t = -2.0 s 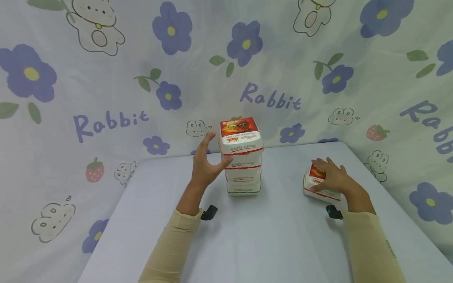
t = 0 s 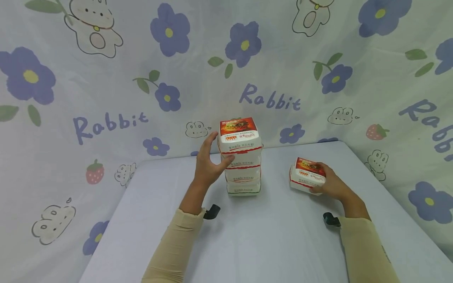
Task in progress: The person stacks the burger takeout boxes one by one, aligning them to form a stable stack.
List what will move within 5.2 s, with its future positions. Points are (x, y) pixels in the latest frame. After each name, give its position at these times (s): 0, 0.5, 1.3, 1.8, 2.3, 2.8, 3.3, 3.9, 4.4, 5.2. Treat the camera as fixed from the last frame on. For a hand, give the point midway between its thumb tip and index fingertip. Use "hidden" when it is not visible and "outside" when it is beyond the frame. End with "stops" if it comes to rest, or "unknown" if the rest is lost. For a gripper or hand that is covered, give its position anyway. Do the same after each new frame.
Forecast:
white burger box with red lid: (309, 176) (305, 176) (304, 174) (303, 158) (300, 146) (296, 133) (291, 124) (281, 114) (260, 111) (247, 115)
left hand: (217, 143) (218, 142) (220, 145) (220, 144) (220, 142) (222, 141) (222, 140) (220, 138) (218, 133) (223, 125)
right hand: (307, 177) (305, 176) (304, 173) (303, 158) (301, 146) (298, 133) (293, 122) (284, 111) (264, 108) (250, 110)

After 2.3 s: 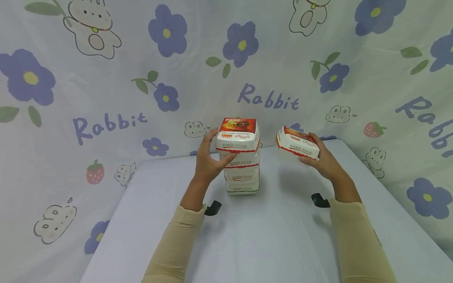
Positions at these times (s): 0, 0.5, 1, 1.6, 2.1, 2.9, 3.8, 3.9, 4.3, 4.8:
white burger box with red lid: (298, 145) (294, 132) (288, 123) (278, 113) (258, 110) (244, 113) (239, 117) stops
white burger box with red lid: (237, 137) (237, 136) (237, 136) (237, 137) (236, 139) (239, 144) (239, 146) (239, 147) (240, 146) (239, 143)
left hand: (219, 141) (220, 140) (220, 139) (219, 138) (216, 132) (221, 124) (215, 127) stops
right hand: (299, 145) (295, 132) (290, 120) (281, 110) (261, 107) (248, 110) (245, 124) (246, 125) (247, 124) (246, 120)

